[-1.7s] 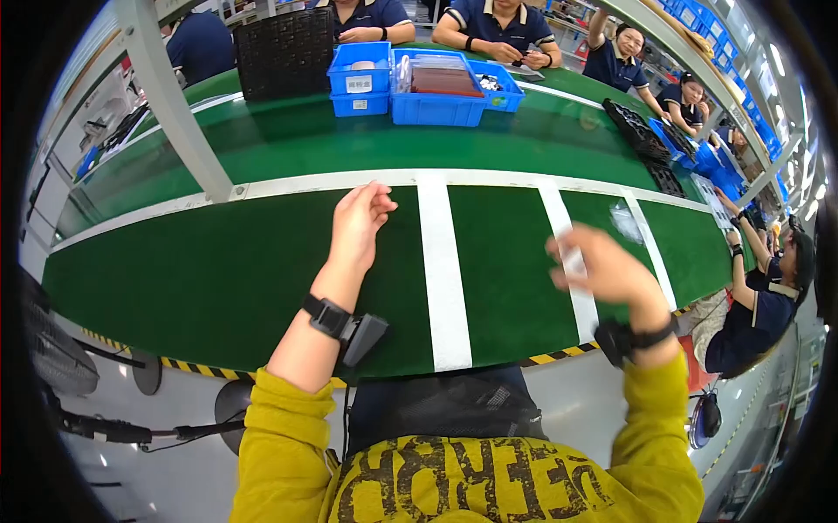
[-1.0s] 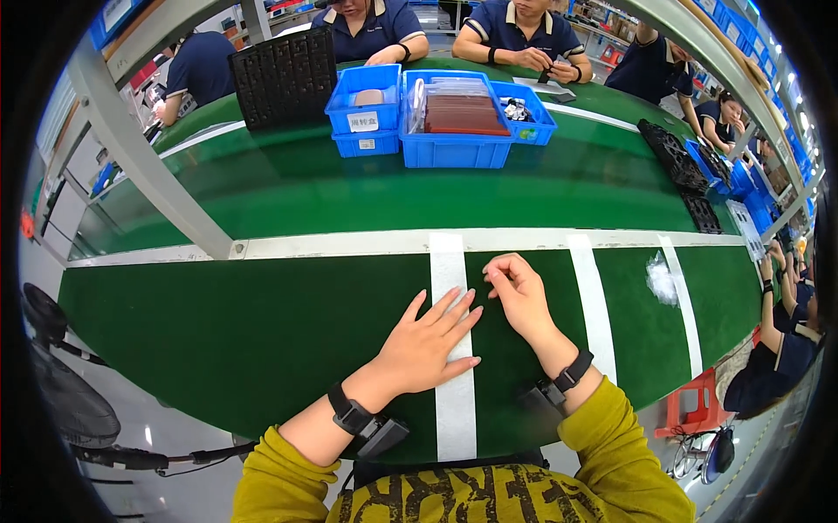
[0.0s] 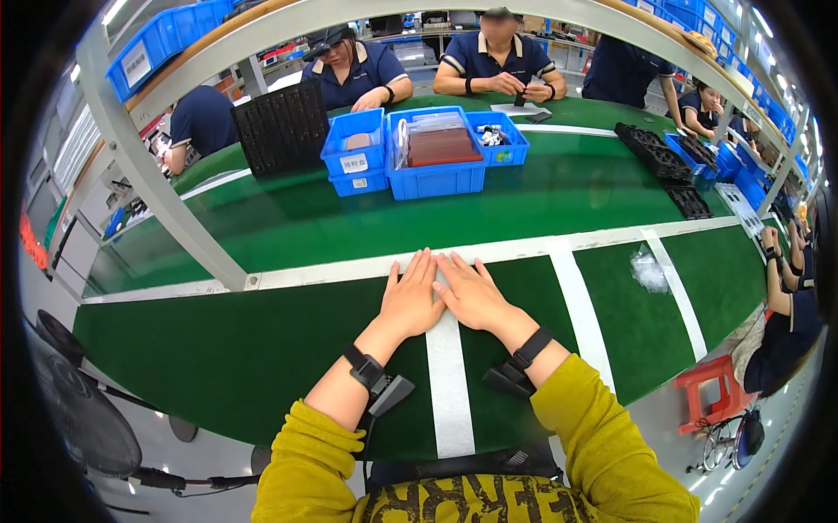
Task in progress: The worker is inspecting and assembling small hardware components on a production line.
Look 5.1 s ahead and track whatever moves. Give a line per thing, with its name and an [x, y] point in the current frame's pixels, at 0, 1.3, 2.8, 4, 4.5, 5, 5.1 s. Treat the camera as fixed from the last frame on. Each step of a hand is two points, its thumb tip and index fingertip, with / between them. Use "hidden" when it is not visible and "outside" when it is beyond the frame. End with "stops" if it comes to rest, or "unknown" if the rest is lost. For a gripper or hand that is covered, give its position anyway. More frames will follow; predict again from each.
left hand: [440, 291]/[433, 257] [445, 348]/[447, 312] unknown
right hand: [439, 285]/[443, 256] [458, 322]/[444, 292] [464, 321]/[461, 288] unknown

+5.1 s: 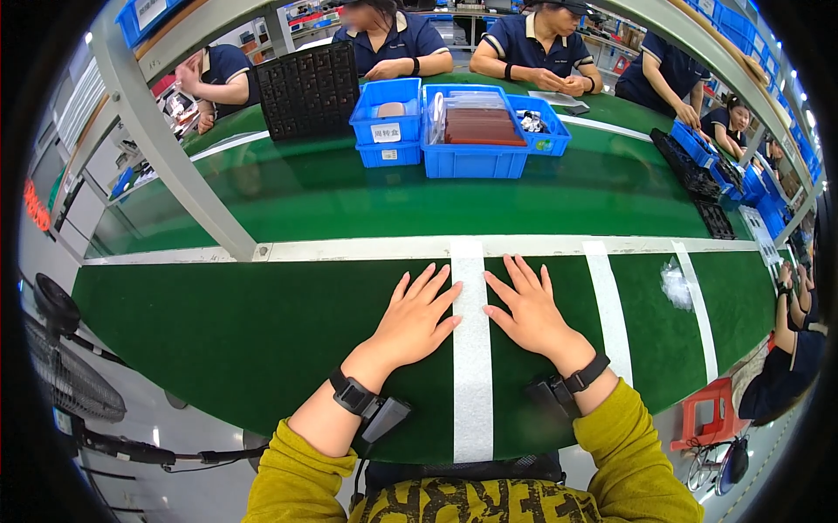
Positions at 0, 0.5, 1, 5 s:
left hand: [455, 319]/[460, 284] [448, 300]/[449, 285] [378, 255]/[378, 276] [406, 283]/[391, 295]
right hand: [490, 310]/[491, 275] [499, 297]/[500, 278] [547, 270]/[554, 281] [524, 278]/[541, 294]

